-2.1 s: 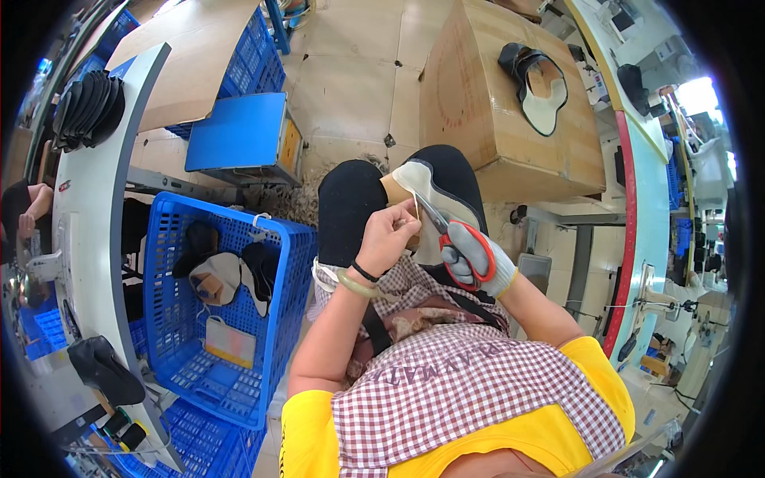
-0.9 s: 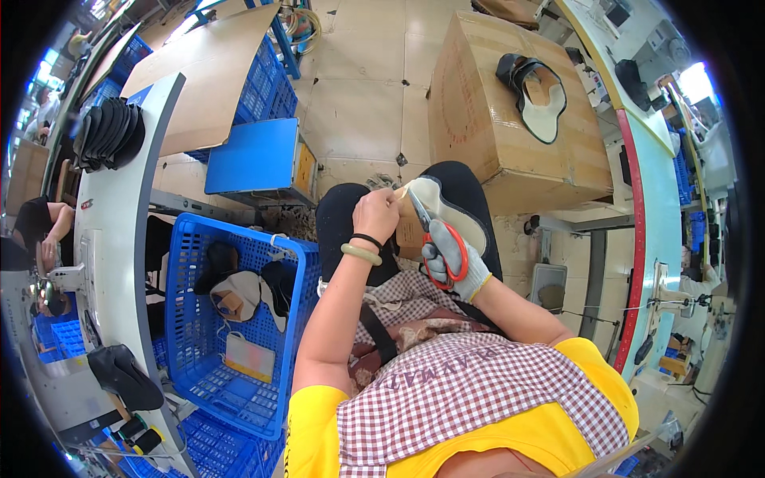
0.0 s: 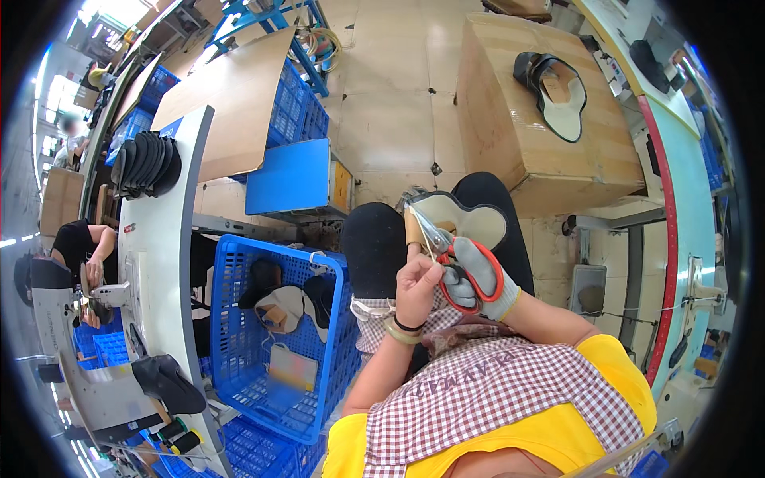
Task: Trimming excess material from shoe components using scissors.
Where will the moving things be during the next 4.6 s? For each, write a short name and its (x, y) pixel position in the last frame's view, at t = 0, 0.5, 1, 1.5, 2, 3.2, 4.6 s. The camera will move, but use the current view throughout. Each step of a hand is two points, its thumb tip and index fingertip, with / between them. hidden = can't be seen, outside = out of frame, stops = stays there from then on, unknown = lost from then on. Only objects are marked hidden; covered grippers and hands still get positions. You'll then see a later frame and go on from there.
red-handled scissors: (449, 251) (482, 230) (493, 234) (532, 210) (532, 203) (612, 145) (640, 132)
black shoe upper with cream and tan lining: (448, 222) (470, 216) (464, 220) (488, 231) (512, 267) (577, 107) (558, 97)
left hand: (436, 267)/(438, 274) (374, 278)/(376, 271) (426, 198)/(428, 197) (475, 228)/(482, 215) (522, 294)/(533, 262) (491, 162)/(494, 130) (318, 295)/(319, 299)
right hand: (462, 241)/(446, 259) (483, 226)/(479, 243) (500, 234)/(494, 262) (528, 206)/(525, 195) (532, 205)/(509, 197) (596, 136)/(610, 137) (643, 117)/(634, 117)

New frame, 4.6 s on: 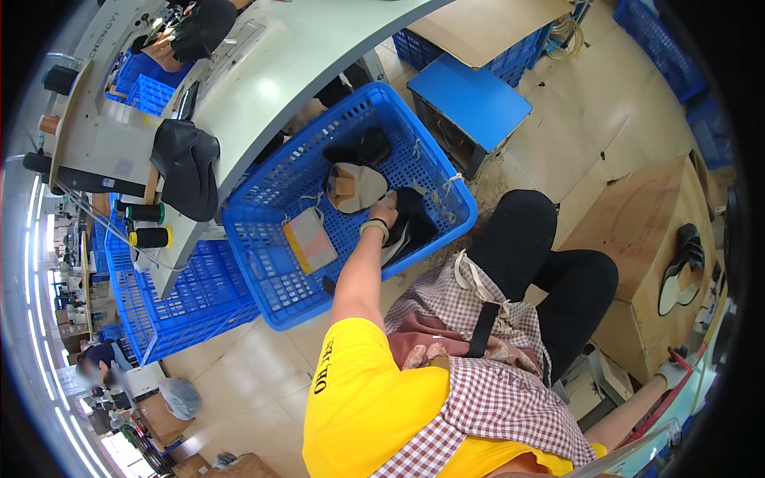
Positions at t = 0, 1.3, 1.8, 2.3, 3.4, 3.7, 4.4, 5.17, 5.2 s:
red-handled scissors: (684, 360) (588, 305) (593, 292) (627, 267) (623, 302) (587, 343) (568, 338) (562, 339) (560, 339)
black shoe upper with cream and tan lining: (404, 222) (633, 279) (593, 305) (626, 294) (612, 286) stops
left hand: (396, 207)/(391, 209) (515, 199)/(525, 199) (522, 211)/(522, 211) (549, 228)/(560, 245) (556, 296)/(552, 276) (554, 299)/(565, 299) (552, 293)/(556, 293) (552, 284)/(549, 287) (551, 285)/(548, 289)
right hand: (694, 356)/(691, 348) (569, 288)/(609, 270) (576, 287)/(599, 254) (623, 260)/(630, 255) (618, 298)/(627, 287) (583, 354)/(591, 325) (573, 344)/(559, 321) stops

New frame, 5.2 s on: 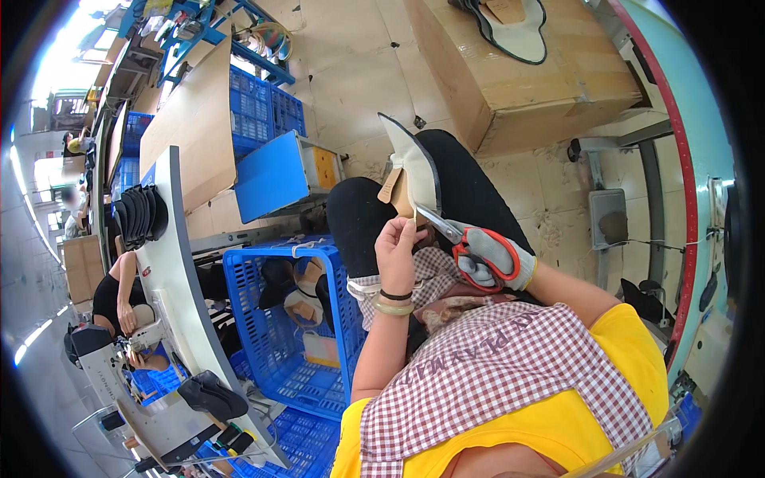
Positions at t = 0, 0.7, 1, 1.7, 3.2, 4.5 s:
red-handled scissors: (464, 241) (464, 245) (465, 237) (484, 244) (479, 207) (483, 235)
black shoe upper with cream and tan lining: (411, 174) (414, 183) (421, 186) (430, 201) (428, 195) (430, 190)
left hand: (409, 222)/(415, 224) (445, 241)/(445, 245) (457, 259)/(455, 261) (461, 294)/(458, 290) (409, 230)/(394, 215) (435, 216)/(432, 219)
right hand: (470, 233)/(447, 232) (472, 237)/(452, 226) (470, 230)/(455, 217) (485, 246)/(476, 230) (482, 201)/(468, 190) (485, 221)/(466, 227)

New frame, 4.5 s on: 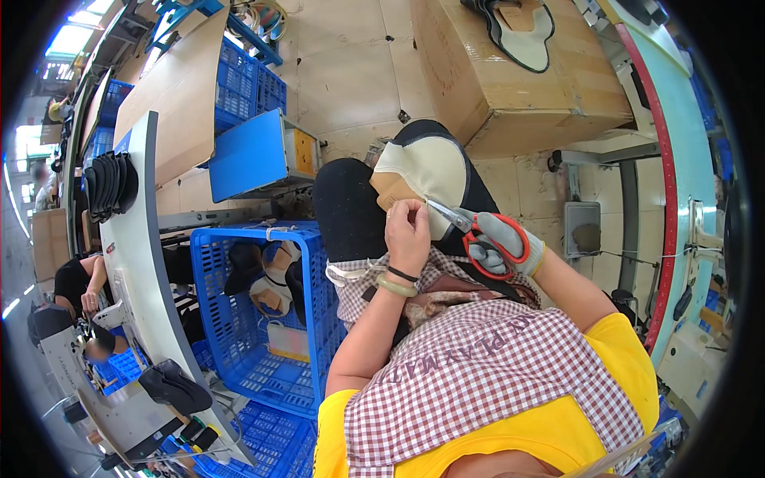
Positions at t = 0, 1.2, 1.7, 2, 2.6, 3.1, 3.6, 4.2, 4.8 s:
red-handled scissors: (473, 228) (465, 233) (459, 221) (456, 211) (455, 198) (463, 192) (456, 193) (462, 184) (435, 182)
left hand: (423, 206)/(419, 209) (414, 202)/(411, 210) (419, 212)/(416, 217) (423, 219)/(420, 223) (423, 220)/(420, 222) (417, 219)/(413, 220) (425, 222)/(418, 224) (436, 237)/(430, 237) (444, 259)/(438, 258)
right hand: (478, 215)/(455, 220) (462, 232)/(448, 223) (456, 222)/(442, 213) (455, 211)/(441, 204) (454, 185)/(445, 201) (469, 175)/(451, 195) (452, 190)/(447, 196) (461, 181)/(463, 194) (430, 171)/(431, 185)

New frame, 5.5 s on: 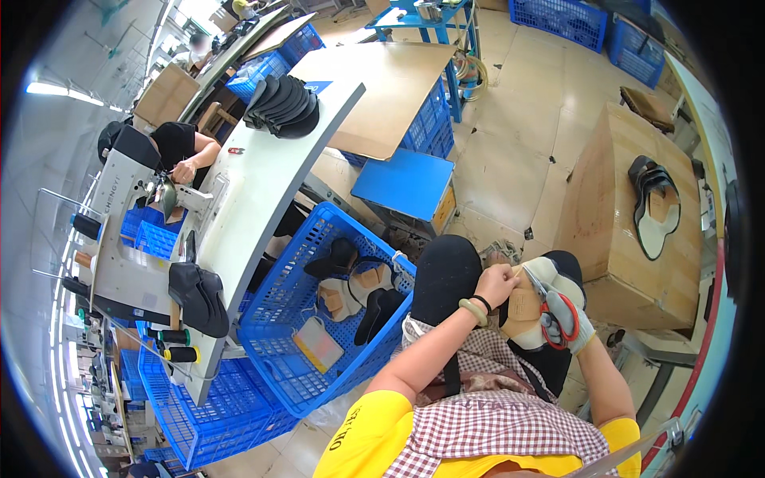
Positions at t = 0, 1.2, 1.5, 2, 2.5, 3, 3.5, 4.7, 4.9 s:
red-handled scissors: (549, 305) (527, 334) (532, 347) (528, 347) (536, 348) (543, 350) (540, 339) (570, 298) (606, 276)
black shoe upper with cream and tan lining: (535, 301) (506, 293) (513, 301) (510, 302) (516, 304) (517, 308) (522, 308) (525, 297) (534, 274)
left hand: (518, 277)/(508, 281) (502, 330)/(499, 337) (490, 319)/(493, 325) (494, 307)/(494, 297) (510, 306)/(514, 300) (511, 321)/(514, 320) (512, 328)/(513, 327) (531, 305)/(534, 314) (511, 269)/(519, 255)
right hand: (552, 295)/(541, 290) (542, 330)/(517, 330) (549, 342)/(521, 352) (551, 337)/(514, 346) (553, 339)/(526, 348) (553, 347)/(534, 360) (548, 331)/(535, 349) (563, 286)/(541, 256) (582, 283)/(584, 253)

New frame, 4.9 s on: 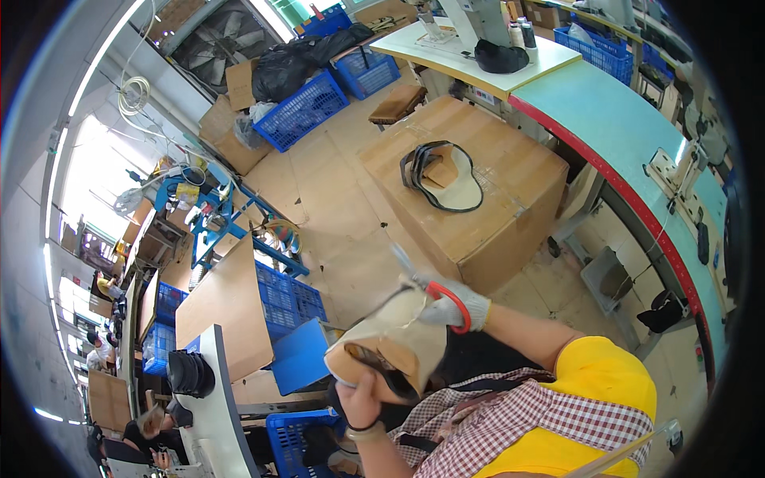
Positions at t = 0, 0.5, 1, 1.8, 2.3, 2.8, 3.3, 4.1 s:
red-handled scissors: (430, 287) (504, 193) (474, 178) (461, 155) (471, 154) (389, 229) (420, 276) (411, 277)
black shoe upper with cream and tan lining: (390, 347) (444, 185) (441, 177) (450, 178) (446, 182) stops
black shoe upper with cream and tan lining: hidden hidden hidden hidden hidden (366, 435) (360, 455) (322, 456)
left hand: (362, 367)/(359, 355) (359, 293)/(334, 265) (325, 456)/(323, 458) (352, 434)/(353, 440) (356, 436)/(354, 439) (372, 441)/(373, 440) (369, 461)/(370, 463) (351, 451)/(352, 453)
right hand: (414, 318)/(401, 297) (471, 197)/(479, 184) (466, 181)/(476, 173) (458, 156)/(464, 152) (467, 146)/(470, 151) (389, 230)/(385, 225) (412, 277)/(402, 264) (407, 282)/(398, 263)

